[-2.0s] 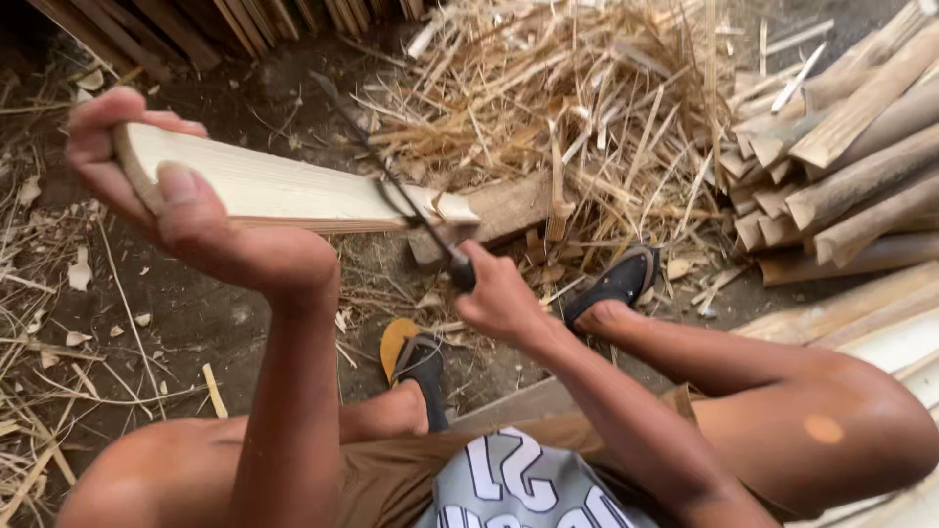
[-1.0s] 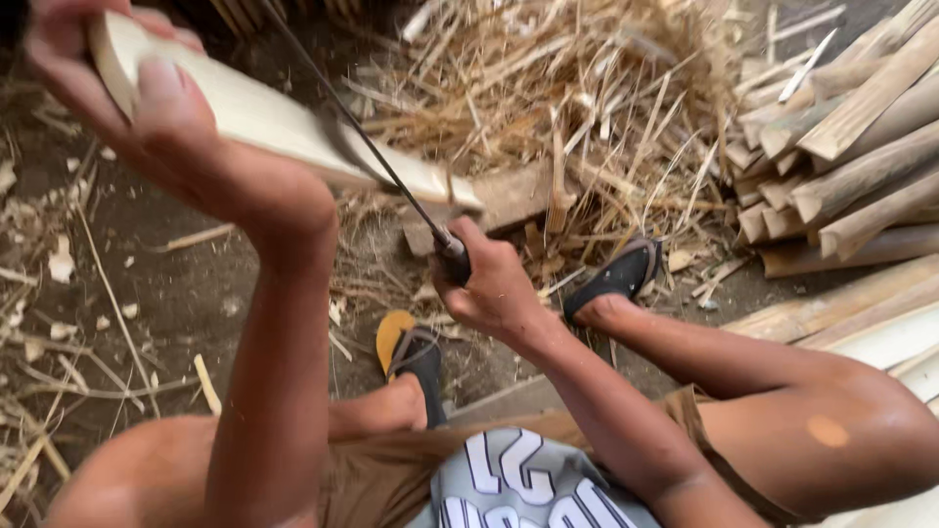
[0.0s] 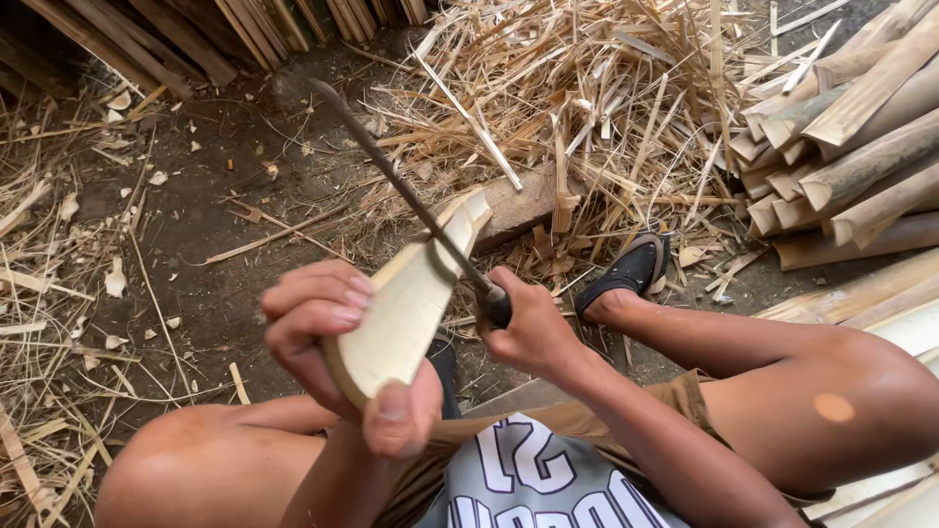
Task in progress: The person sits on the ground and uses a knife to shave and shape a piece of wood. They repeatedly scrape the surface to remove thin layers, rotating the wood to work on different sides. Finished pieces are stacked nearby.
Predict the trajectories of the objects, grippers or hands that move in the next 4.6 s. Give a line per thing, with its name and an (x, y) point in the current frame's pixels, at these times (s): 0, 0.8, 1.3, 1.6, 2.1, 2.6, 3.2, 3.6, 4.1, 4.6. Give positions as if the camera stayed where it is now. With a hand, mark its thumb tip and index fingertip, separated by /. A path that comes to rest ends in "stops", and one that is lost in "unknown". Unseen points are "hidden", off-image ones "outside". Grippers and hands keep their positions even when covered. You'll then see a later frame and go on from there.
long knife with dark handle: (423, 214) (384, 212) (374, 214) (388, 228) (379, 176) (469, 218) (342, 209) (395, 199) (450, 213) (454, 180)
split bamboo slat: (411, 293) (395, 302) (378, 278) (354, 264) (327, 224) (326, 209) (325, 212) (314, 208) (295, 166) (287, 115)
left hand: (378, 383)/(340, 313) (367, 380)/(328, 314) (322, 326)/(279, 273) (277, 276)/(233, 217) (252, 231)/(206, 168) (222, 221)/(192, 172) (232, 247)/(200, 205) (218, 234)/(186, 188) (242, 115)/(185, 62) (226, 64)/outside
right hand: (475, 318)/(482, 300) (481, 340)/(488, 314) (475, 307)/(478, 287) (463, 308)/(458, 277) (460, 288)/(464, 267) (493, 281)/(495, 271) (455, 283)/(453, 257) (466, 275)/(468, 254) (467, 267)/(479, 262) (474, 257)/(477, 244)

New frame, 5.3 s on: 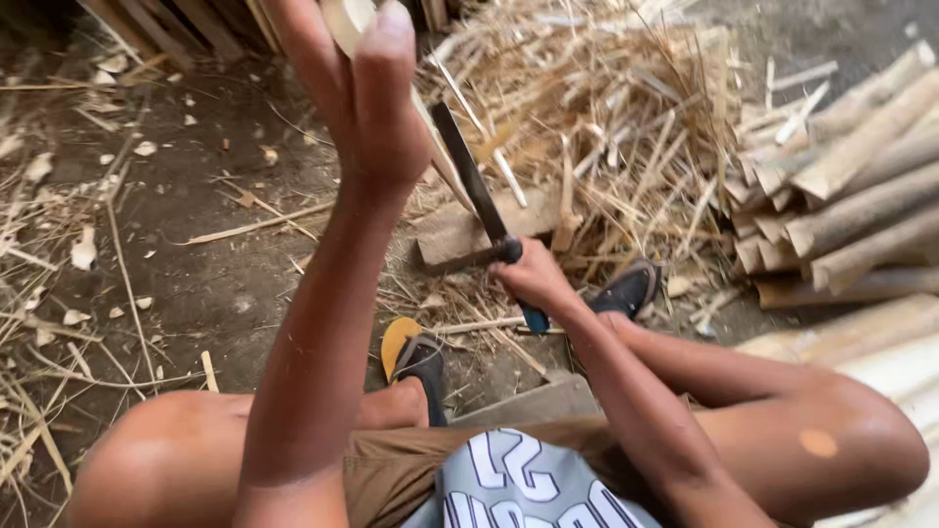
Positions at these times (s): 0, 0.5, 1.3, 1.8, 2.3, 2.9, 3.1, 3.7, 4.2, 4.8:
long knife with dark handle: (486, 210) (492, 221) (495, 236) (495, 233) (499, 241) (497, 240) (496, 236) (438, 188) (485, 224) (495, 237)
split bamboo slat: (423, 125) (445, 112) (462, 81) (388, 69) (319, 93) (303, 120) (298, 118) (341, 135) (300, 123) (306, 119)
left hand: (383, 17)/outside outside outside outside (147, 11)/outside (87, 87)/(188, 32) (116, 86)/(168, 34) (298, 79)/(193, 40) (220, 59)/(150, 6) (221, 59)/(182, 13)
right hand: (490, 274)/(496, 271) (496, 264)/(504, 248) (497, 277)/(505, 264) (513, 283)/(516, 273) (502, 286)/(513, 286) (490, 285)/(491, 285) (498, 282)/(510, 289) (466, 269)/(469, 283) (490, 254)/(503, 284) (511, 269)/(519, 287)

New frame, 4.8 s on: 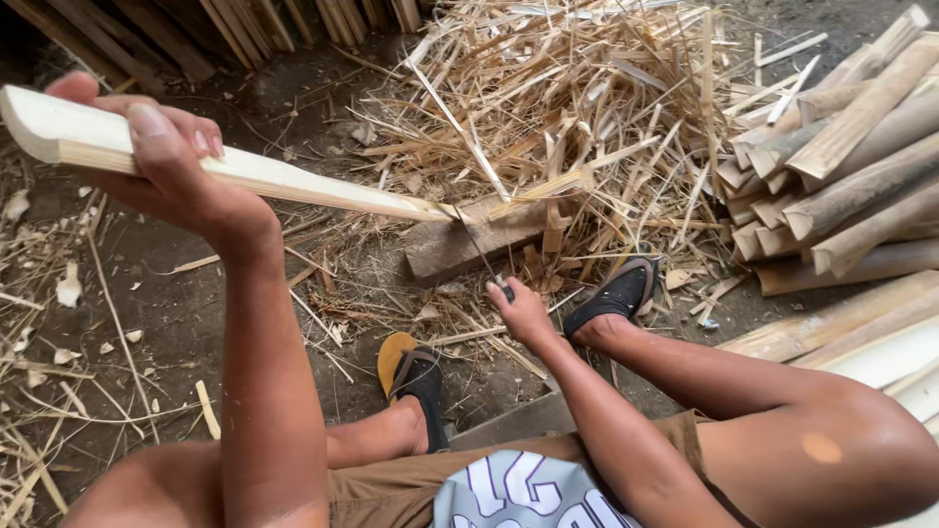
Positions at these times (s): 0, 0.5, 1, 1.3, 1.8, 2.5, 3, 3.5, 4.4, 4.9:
long knife with dark handle: (481, 254) (406, 210) (439, 223) (415, 228) (455, 242) (401, 200) (450, 253) (434, 261) (447, 245) (498, 261)
split bamboo slat: (257, 173) (298, 185) (306, 169) (263, 153) (245, 166) (301, 201) (301, 204) (271, 204) (242, 211) (243, 212)
left hand: (156, 127)/(111, 84) (312, 149)/(190, 179) (224, 90)/(84, 114) (165, 74)/(40, 85) (144, 106)/(45, 106) (216, 178)/(272, 158) (192, 186)/(265, 180) (102, 180)/(192, 176) (41, 187)/(138, 179) (15, 198)/(122, 197)
right hand: (500, 285)/(510, 302) (466, 321)/(469, 320) (457, 281)/(469, 300) (454, 307)/(464, 313) (480, 296)/(493, 306) (467, 312)/(480, 320) (468, 301)/(483, 313) (442, 297)/(448, 308) (454, 289)/(467, 308) (492, 273)/(504, 295)

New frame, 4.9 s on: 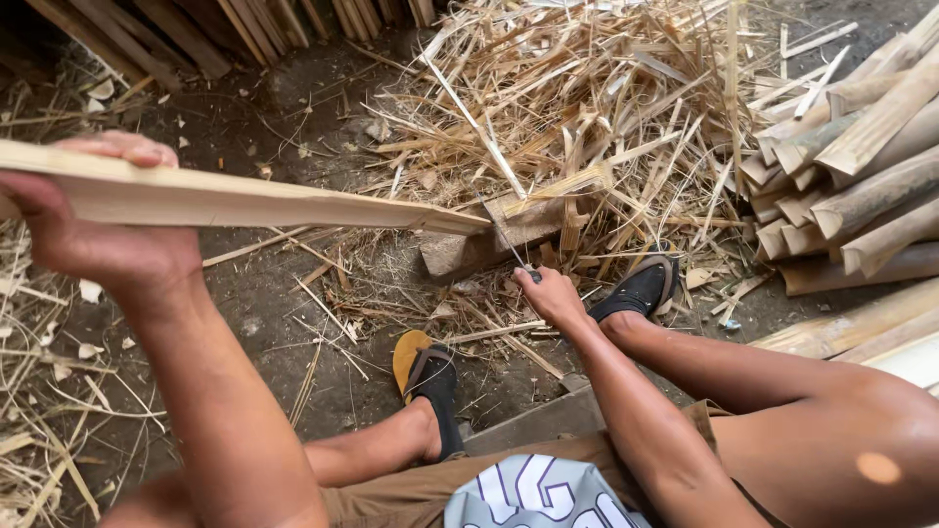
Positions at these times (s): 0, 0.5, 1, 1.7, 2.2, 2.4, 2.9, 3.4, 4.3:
long knife with dark handle: (511, 246) (496, 244) (458, 236) (423, 230) (503, 250) (507, 248) (507, 234) (499, 224) (489, 160)
split bamboo slat: (249, 202) (247, 211) (272, 187) (249, 191) (288, 140) (346, 106) (377, 108) (323, 141) (312, 187)
left hand: (14, 193)/(124, 189) (6, 216)/(102, 197) (104, 155)/(150, 123) (55, 163)/(98, 121) (352, 152)/(250, 68) (439, 187)/(394, 92) (427, 130)/(416, 110) (376, 148)/(347, 115) (367, 172)/(347, 155)
right hand: (505, 259)/(517, 281) (496, 267)/(506, 284) (455, 278)/(470, 289) (465, 289)/(478, 289) (501, 285)/(509, 301) (509, 290)/(518, 289) (512, 284)/(523, 282) (505, 281)/(516, 274) (500, 238)/(508, 232)

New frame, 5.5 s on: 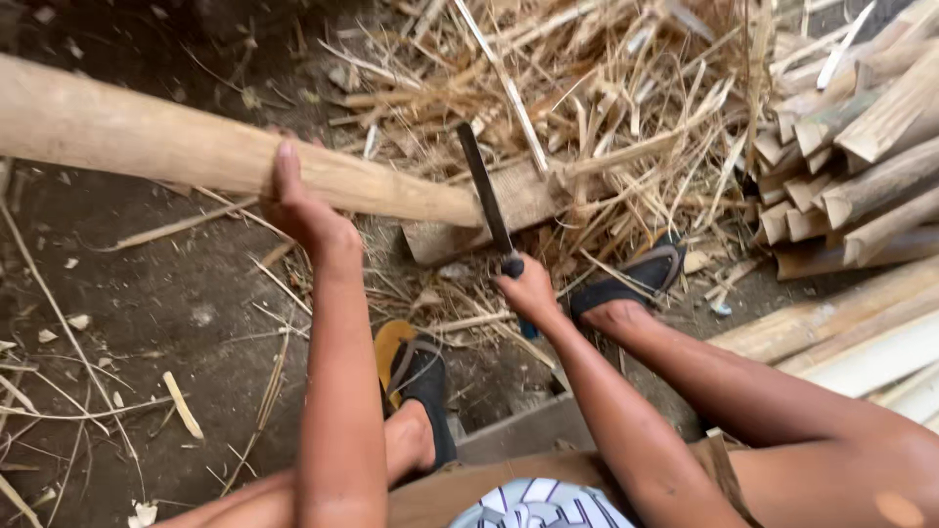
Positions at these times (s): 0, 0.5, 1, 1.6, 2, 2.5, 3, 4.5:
long knife with dark handle: (491, 213) (517, 227) (526, 226) (516, 186) (508, 203) (452, 201) (461, 176) (497, 195)
split bamboo slat: (271, 164) (358, 249) (378, 52) (347, 130) (362, 228) (326, 238) (317, 212) (301, 141)
left hand: (300, 157)/(282, 145) (374, 257)/(328, 237) (354, 126)/(357, 104) (421, 130)/(405, 104) (283, 199)/(212, 143) (242, 230)/(148, 170) (234, 186)/(131, 125) (159, 82)/(89, 2)
right hand: (500, 275)/(509, 272) (509, 283)/(514, 285) (513, 275)/(522, 278) (526, 268)/(534, 251) (515, 279)/(532, 271) (474, 299)/(486, 285) (490, 274)/(498, 252) (510, 252)/(516, 250)

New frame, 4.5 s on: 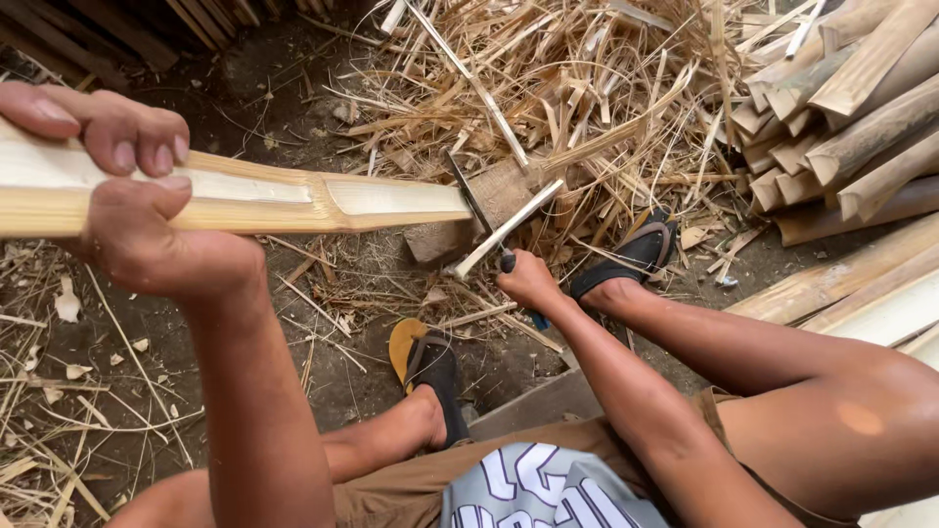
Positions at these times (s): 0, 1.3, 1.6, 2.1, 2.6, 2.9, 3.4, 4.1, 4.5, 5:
long knife with dark handle: (486, 224) (420, 228) (438, 215) (405, 235) (425, 230) (472, 229) (493, 227) (458, 237) (442, 232) (394, 236)
split bamboo slat: (257, 198) (267, 231) (263, 219) (268, 214) (261, 220) (257, 218) (239, 182) (253, 219) (251, 209) (258, 213)
left hand: (148, 173)/(98, 131) (153, 244)/(100, 205) (139, 228)/(85, 187) (103, 197)/(129, 170) (103, 199)/(109, 185) (102, 194)/(107, 178) (88, 155)/(111, 109) (61, 180)/(81, 162) (56, 154)/(94, 158) (168, 187)/(213, 180)
right hand: (506, 274)/(513, 272) (450, 266)/(453, 241) (474, 263)/(476, 248) (454, 314)/(460, 285) (464, 282)/(474, 272) (492, 278)/(494, 271) (507, 287)/(517, 282) (464, 260)/(468, 279) (471, 271)/(477, 274) (473, 331)/(480, 325)

